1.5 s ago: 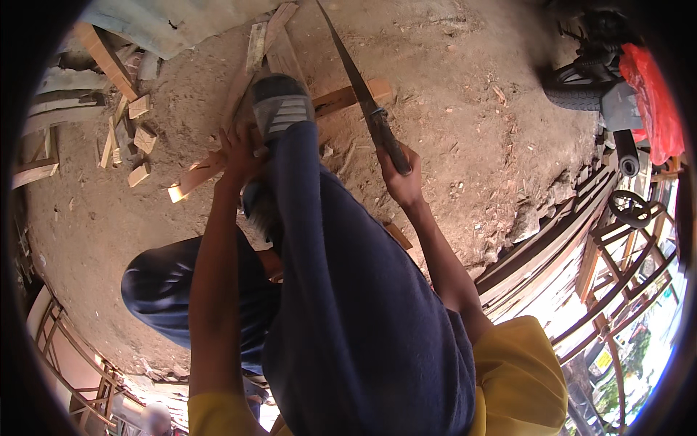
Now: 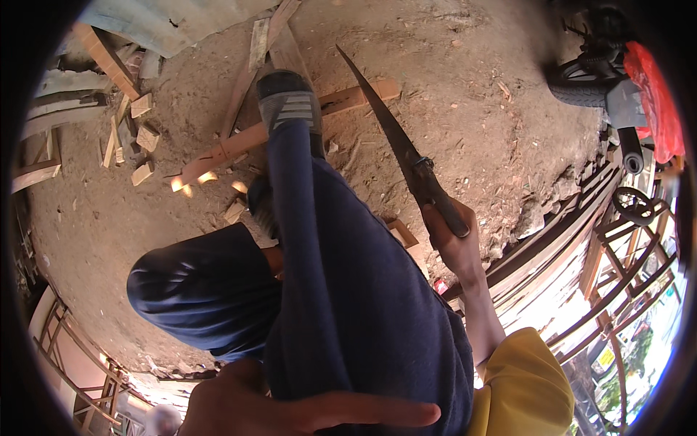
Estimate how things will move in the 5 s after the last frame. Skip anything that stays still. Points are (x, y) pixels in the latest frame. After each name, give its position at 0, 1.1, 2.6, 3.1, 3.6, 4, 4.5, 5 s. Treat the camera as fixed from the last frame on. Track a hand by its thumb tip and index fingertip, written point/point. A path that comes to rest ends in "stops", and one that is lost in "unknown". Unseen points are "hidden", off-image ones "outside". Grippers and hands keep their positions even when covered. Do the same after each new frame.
hand saw with dark handle: (405, 150) (398, 128) (405, 149) (403, 152) (406, 152) (392, 125) (402, 163) (385, 116)
right hand: (427, 205)/(427, 213) (417, 169)/(416, 177) (416, 198)/(416, 205) (417, 204)/(419, 211) (425, 210)/(426, 215) (416, 180)/(415, 184) (416, 215)/(417, 219) (403, 165)/(402, 174)

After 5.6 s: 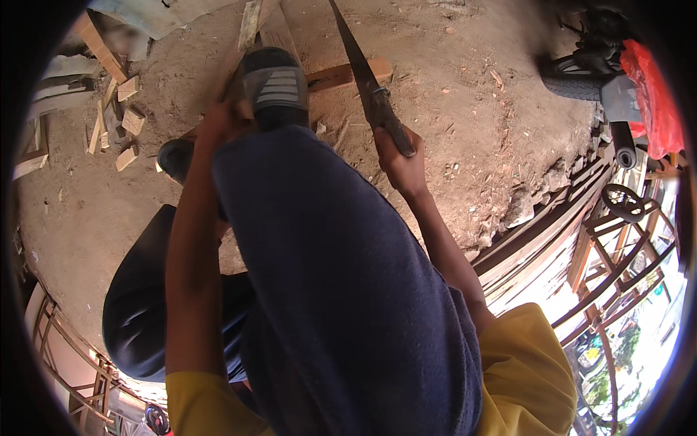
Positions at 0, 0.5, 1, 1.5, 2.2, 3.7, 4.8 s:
hand saw with dark handle: (366, 81) (372, 87) (369, 92) (374, 99) (385, 140) (373, 118) (372, 106)
right hand: (382, 145)/(384, 153) (391, 147)/(390, 158) (383, 158)/(385, 164) (386, 154)/(386, 160) (398, 196)/(399, 201) (385, 178)/(384, 171) (384, 170)/(386, 175)

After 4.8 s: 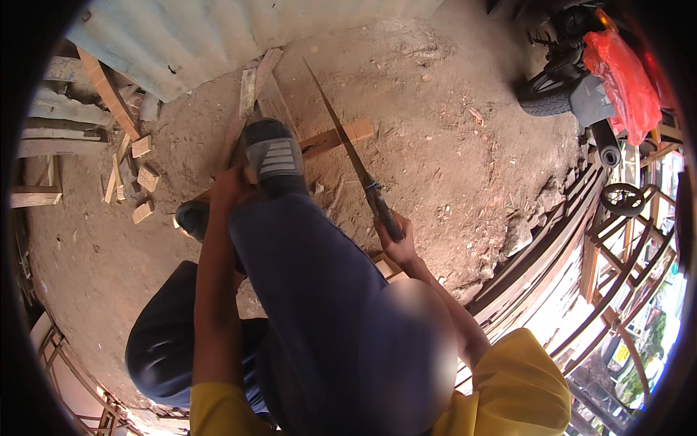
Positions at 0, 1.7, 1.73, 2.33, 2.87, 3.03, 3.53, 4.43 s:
hand saw with dark handle: (359, 166) (362, 172) (362, 173) (366, 183) (355, 151) (373, 198) (350, 146) (379, 214)
right hand: (375, 221)/(378, 226) (381, 229)/(382, 231) (381, 231)/(381, 233) (380, 239)/(381, 243) (368, 204)/(371, 211) (391, 259)/(390, 253) (366, 203)/(370, 213) (399, 271)/(400, 273)

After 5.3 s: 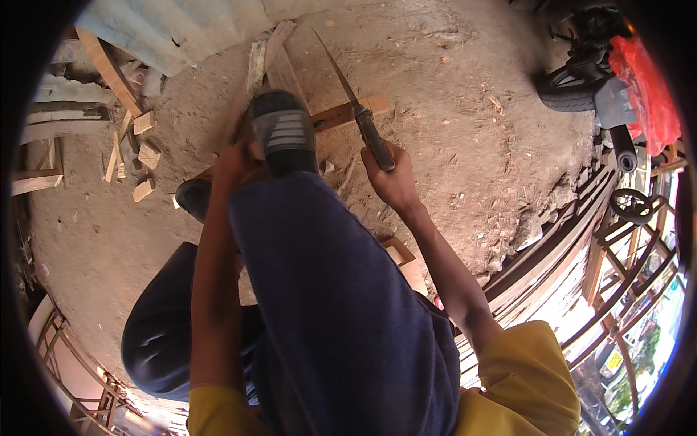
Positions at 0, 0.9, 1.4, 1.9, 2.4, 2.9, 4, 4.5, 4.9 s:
hand saw with dark handle: (357, 107) (376, 156) (356, 119) (382, 151) (384, 164) (370, 139) (363, 115) (377, 140) (384, 171)
left hand: (260, 165)/(251, 143) outside outside outside outside outside outside outside outside
right hand: (373, 162)/(378, 171) (391, 203)/(397, 211) (366, 168)/(372, 178) (398, 205)/(400, 210) (398, 224)/(402, 230) (379, 197)/(385, 205) (370, 173)/(375, 181) (386, 195)/(389, 204) (394, 232)/(395, 233)

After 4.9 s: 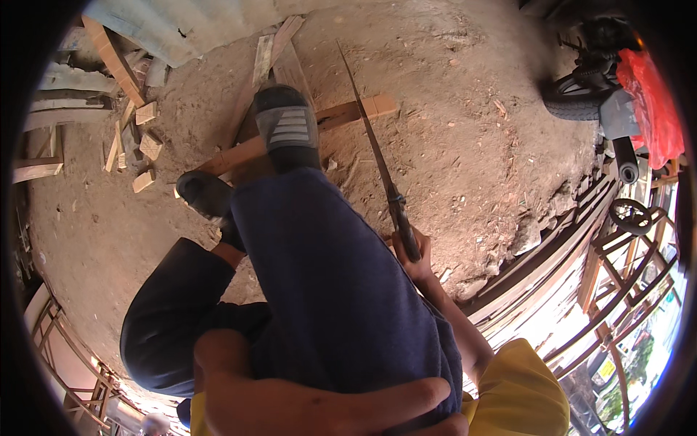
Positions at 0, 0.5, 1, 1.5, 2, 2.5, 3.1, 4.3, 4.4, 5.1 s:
hand saw with dark handle: (384, 171) (375, 136) (367, 114) (370, 112) (382, 159) (388, 186) (382, 174) (392, 171) (380, 137) (374, 123)
right hand: (392, 232)/(393, 233) (390, 195)/(392, 205) (381, 175)/(385, 185) (379, 176)/(382, 187) (392, 218)/(394, 224) (398, 243)/(398, 243) (389, 233)/(389, 233) (405, 225)/(404, 225) (395, 195)/(394, 198) (386, 181)/(388, 185)

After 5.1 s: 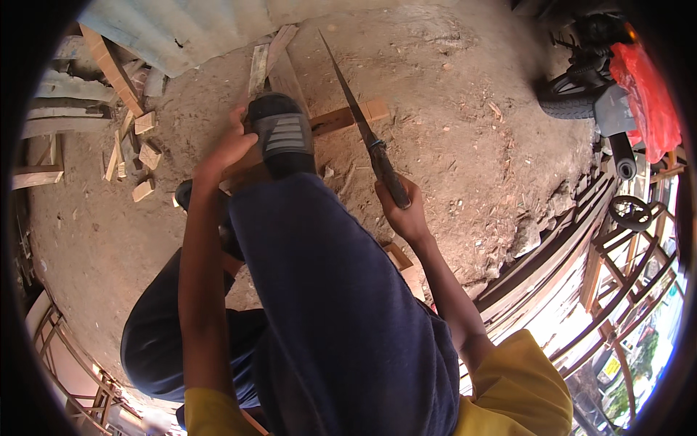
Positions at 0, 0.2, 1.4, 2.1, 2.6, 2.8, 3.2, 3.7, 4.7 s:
hand saw with dark handle: (366, 129) (382, 168) (379, 182) (372, 150) (375, 172) (360, 127) (373, 143) (380, 181) (375, 173)
left hand: (251, 135)/(247, 115) (246, 169)/(245, 143) (254, 163)/(244, 149) (253, 162)/(248, 161) outside outside (218, 165)/(221, 168) (249, 167)/(240, 143) (250, 152)/(246, 139)
right hand: (379, 186)/(381, 191) (396, 228)/(397, 232) (391, 236)/(389, 235) (382, 208)/(385, 212) (391, 231)/(394, 236) (370, 190)/(376, 200) (379, 203)/(383, 208) (395, 237)/(394, 236) (386, 228)/(387, 232)

